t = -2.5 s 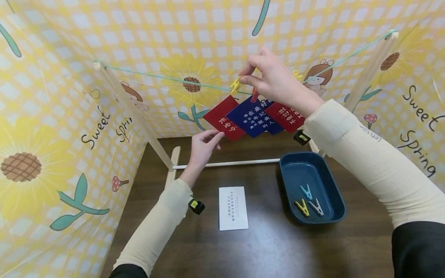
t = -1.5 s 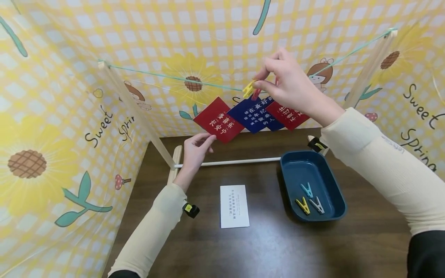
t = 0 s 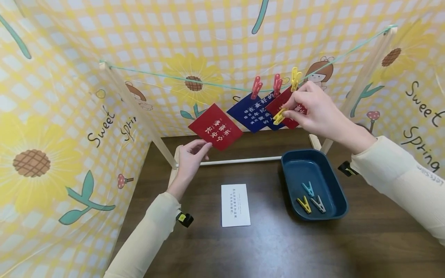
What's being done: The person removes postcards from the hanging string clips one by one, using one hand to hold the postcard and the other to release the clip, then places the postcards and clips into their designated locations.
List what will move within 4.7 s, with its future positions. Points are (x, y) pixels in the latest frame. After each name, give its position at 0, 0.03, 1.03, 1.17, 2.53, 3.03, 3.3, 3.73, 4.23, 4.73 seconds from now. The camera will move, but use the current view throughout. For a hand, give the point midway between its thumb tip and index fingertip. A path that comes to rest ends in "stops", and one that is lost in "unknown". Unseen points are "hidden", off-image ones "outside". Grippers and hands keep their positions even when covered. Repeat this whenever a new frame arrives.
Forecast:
red postcard: (216, 127) (216, 127) (220, 138) (220, 140) (232, 165) (233, 171) (233, 174) (233, 182) (233, 190) (234, 198)
yellow clothespin: (280, 117) (280, 117) (289, 138) (290, 139) (296, 153) (302, 161) (304, 164) (307, 170) (310, 176) (311, 180)
left hand: (205, 143) (205, 144) (205, 153) (205, 154) (213, 173) (214, 178) (214, 180) (214, 187) (215, 194) (216, 200)
right hand: (278, 114) (279, 115) (283, 136) (282, 137) (285, 149) (290, 157) (291, 160) (294, 166) (297, 170) (298, 174)

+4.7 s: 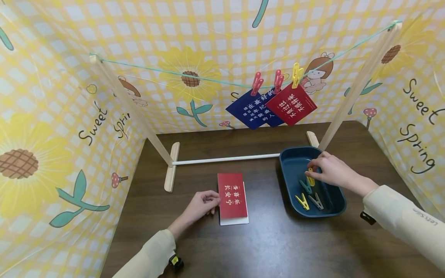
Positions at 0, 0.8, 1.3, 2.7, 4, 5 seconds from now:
yellow clothespin: (310, 178) (312, 181) (313, 181) (317, 183) (318, 188) (318, 188)
right hand: (297, 172) (300, 176) stops

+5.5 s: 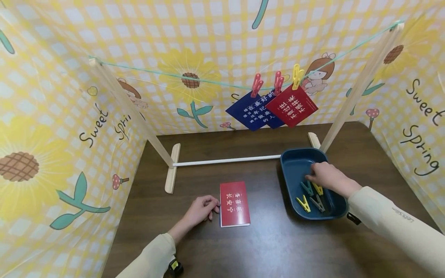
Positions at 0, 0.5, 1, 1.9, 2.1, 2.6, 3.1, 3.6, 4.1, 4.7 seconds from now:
left hand: (212, 202) (212, 198) (215, 192) (222, 179) (223, 174) (229, 163) (230, 146) (229, 132) (232, 127) (233, 125)
right hand: (300, 178) (293, 173) (288, 170) (276, 163) (272, 158) (268, 149) (263, 133) (250, 107) (246, 87) (250, 80)

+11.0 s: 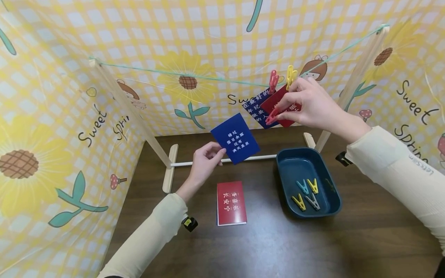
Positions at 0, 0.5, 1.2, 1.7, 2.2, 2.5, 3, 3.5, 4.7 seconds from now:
blue postcard: (235, 139) (238, 145) (240, 153) (240, 159) (239, 164) (238, 167) (237, 171) (235, 179) (229, 192)
red clothespin: (272, 117) (277, 123) (282, 135) (285, 141) (286, 147) (287, 152) (288, 157) (292, 162) (295, 170)
left hand: (218, 150) (219, 154) (220, 158) (220, 161) (218, 165) (217, 167) (216, 172) (215, 179) (211, 190)
right hand: (271, 115) (275, 120) (278, 133) (280, 140) (280, 146) (281, 150) (282, 155) (283, 162) (286, 168)

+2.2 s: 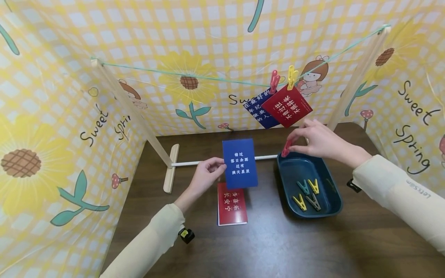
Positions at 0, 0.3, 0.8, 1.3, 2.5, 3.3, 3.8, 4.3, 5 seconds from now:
blue postcard: (240, 164) (239, 167) (237, 171) (236, 179) (230, 192) (229, 198) stops
red clothespin: (286, 148) (288, 152) (289, 157) (293, 163) (295, 170) (297, 175) (297, 179) (294, 181) (293, 183)
left hand: (219, 165) (218, 167) (217, 172) (216, 179) (211, 190) (210, 196) stops
right hand: (281, 146) (282, 150) (282, 155) (284, 162) (287, 168) (288, 172) (287, 175) (284, 177) (281, 177)

